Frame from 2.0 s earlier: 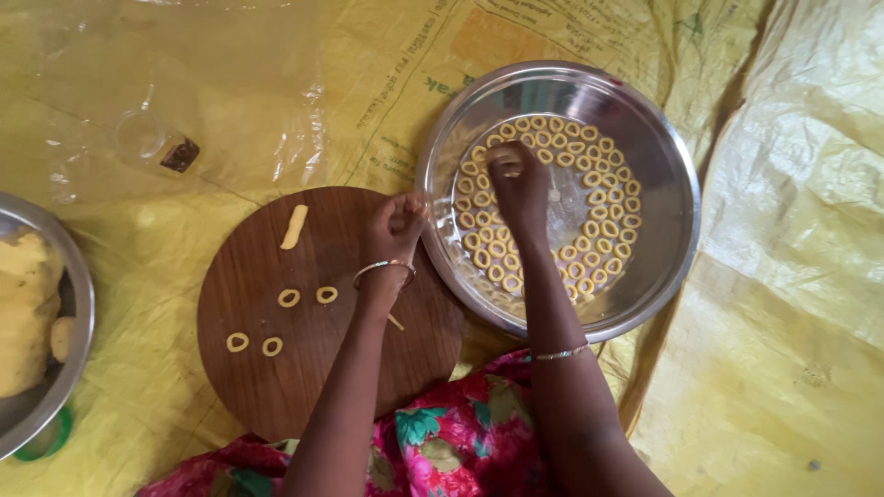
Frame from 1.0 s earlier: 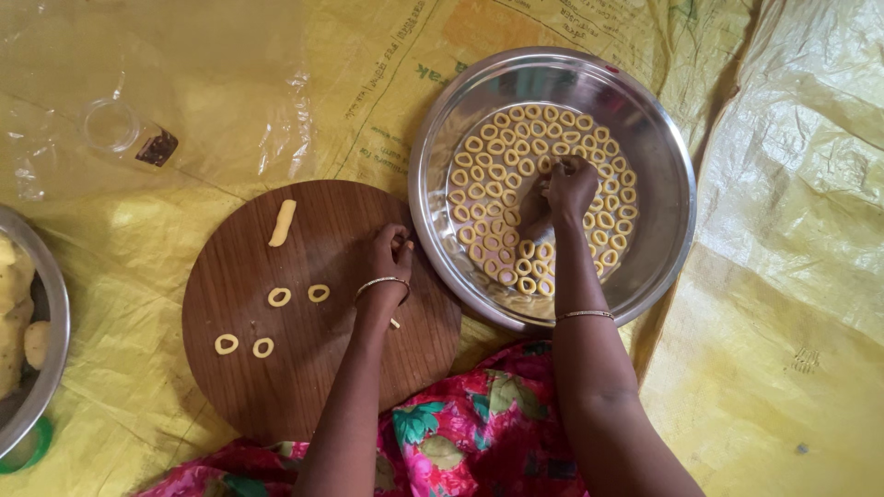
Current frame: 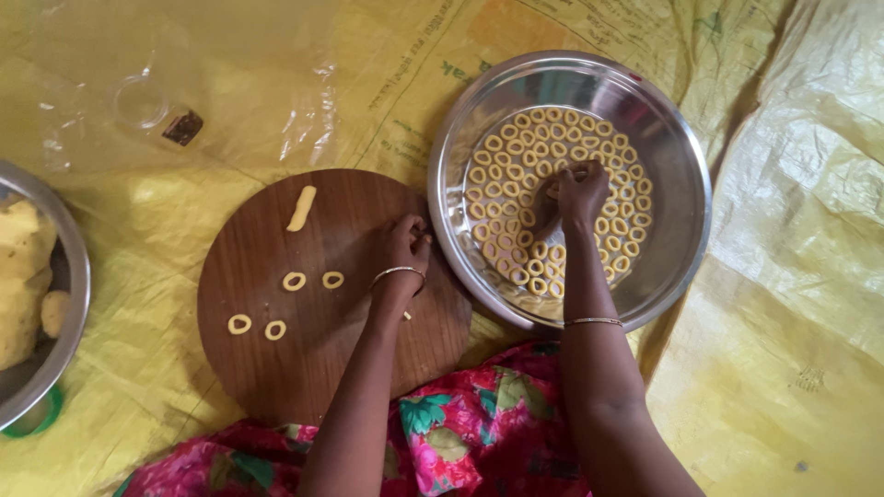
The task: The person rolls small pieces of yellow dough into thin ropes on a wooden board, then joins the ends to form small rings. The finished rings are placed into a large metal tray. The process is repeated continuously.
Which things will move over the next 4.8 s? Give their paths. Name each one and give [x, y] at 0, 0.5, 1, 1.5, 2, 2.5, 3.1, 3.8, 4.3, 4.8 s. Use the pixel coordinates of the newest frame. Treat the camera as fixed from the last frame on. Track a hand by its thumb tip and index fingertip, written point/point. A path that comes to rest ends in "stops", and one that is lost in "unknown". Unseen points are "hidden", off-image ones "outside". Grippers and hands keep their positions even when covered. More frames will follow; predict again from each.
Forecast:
yellow dough ring: [333, 279] [333, 279] [333, 279] [373, 227] [551, 168] [588, 166] [593, 166] stops
yellow dough ring: [294, 280] [294, 280] [294, 280] [294, 280] [294, 280] [294, 280] [294, 280] [294, 280] [349, 254] [375, 231]
left hand: [427, 239]/[420, 227] [318, 230]/[315, 225] [323, 260]/[322, 255] [367, 234]/[359, 221] [376, 233]/[370, 221] [382, 239]/[375, 227] [377, 238]/[370, 228] [286, 266]/[281, 254] [342, 253]/[331, 248] [369, 235]/[363, 232]
right hand: [567, 174]/[575, 170] [446, 203]/[442, 190] [390, 247]/[378, 234] [389, 235]/[378, 227] [540, 164]/[544, 156] [581, 170]/[587, 165] [586, 170]/[592, 168] [378, 264]/[374, 250] [365, 265]/[358, 248] [383, 238]/[380, 232]

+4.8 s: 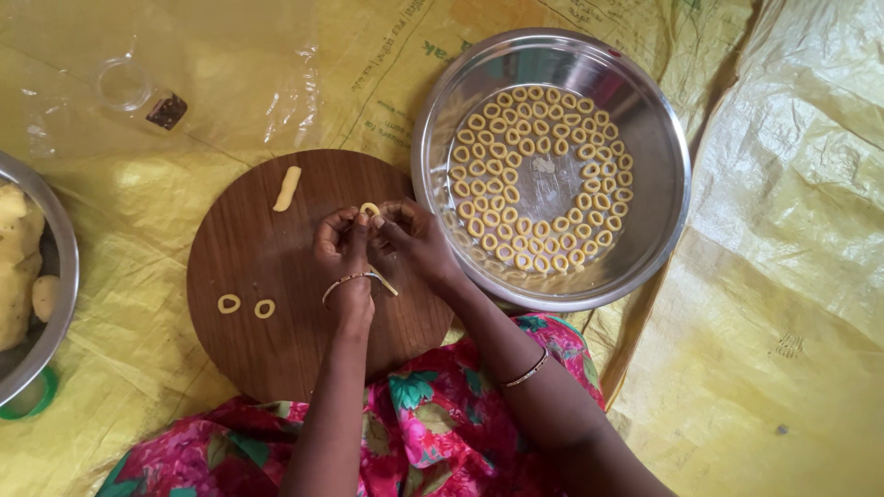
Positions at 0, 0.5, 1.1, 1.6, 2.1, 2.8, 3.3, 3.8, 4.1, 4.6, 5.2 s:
yellow dough ring: [264, 308] [264, 308] [264, 308] [264, 308] [264, 308] [334, 270] [398, 243] hidden hidden hidden hidden
left hand: [363, 216]/[357, 214] [376, 228]/[362, 212] [368, 230]/[358, 215] [351, 233]/[343, 215] [260, 286]/[262, 271] [334, 270]/[321, 261] [390, 246]/[380, 235] [386, 254]/[378, 233] [378, 258]/[372, 237] [360, 258]/[351, 238] [223, 282]/[215, 268]
right hand: [376, 219]/[374, 213] [538, 189]/[541, 187] [551, 200]/[541, 195] [553, 201]/[544, 195] [550, 191]/[543, 176] [356, 264]/[347, 240] [411, 236]/[398, 229] [571, 201]/[570, 192] [565, 205]/[560, 202] [569, 209]/[562, 204] [562, 197]/[565, 198]

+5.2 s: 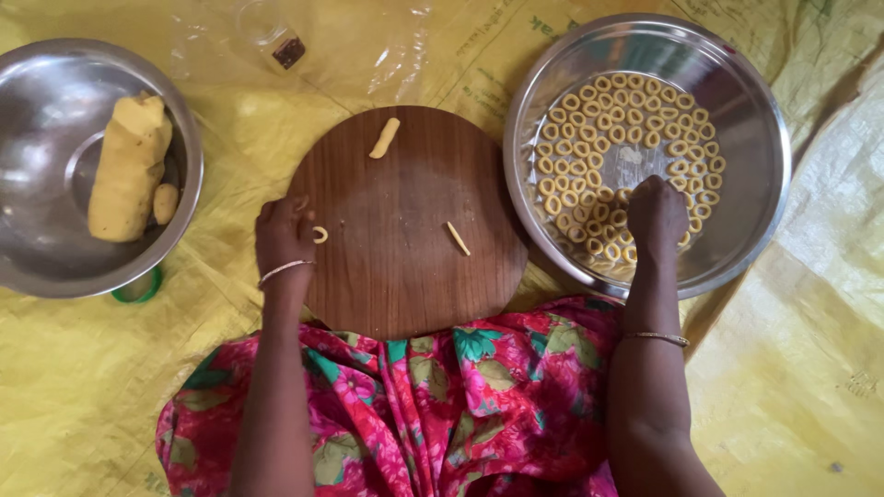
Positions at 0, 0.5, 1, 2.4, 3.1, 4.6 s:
yellow dough ring: [319, 235] [315, 225] [512, 194] [656, 201] [644, 201] [645, 203]
left hand: [309, 214]/[304, 200] [316, 225]/[307, 220] [502, 198]/[494, 176] [402, 262]/[398, 236] [399, 253]/[400, 241] [401, 246]/[402, 246]
right hand: [638, 190]/[642, 192] [622, 182]/[622, 170] [512, 199]/[505, 192] [654, 197]/[649, 196] [652, 201]/[647, 193] [646, 209]/[644, 196]

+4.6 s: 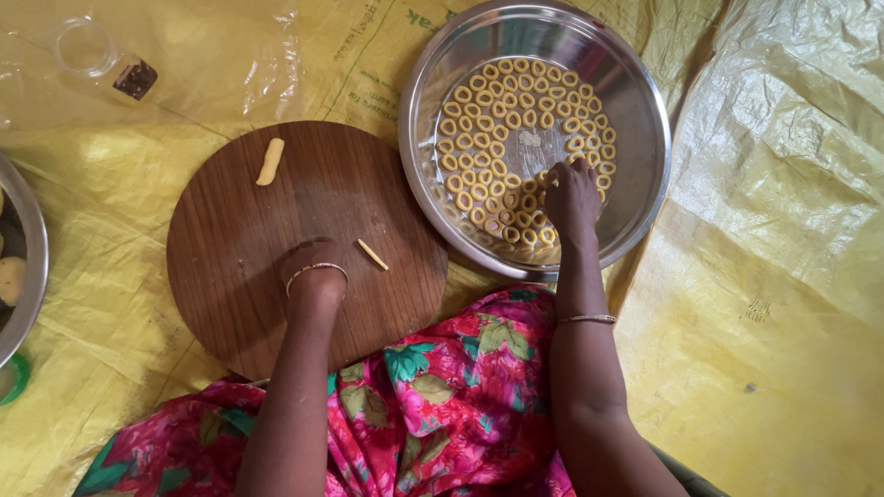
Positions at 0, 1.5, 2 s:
left hand: [322, 266]/[324, 266] [321, 249]/[324, 258] [324, 244]/[325, 252]
right hand: [555, 186]/[552, 174] [481, 210]/[479, 191] [476, 201]/[477, 192]

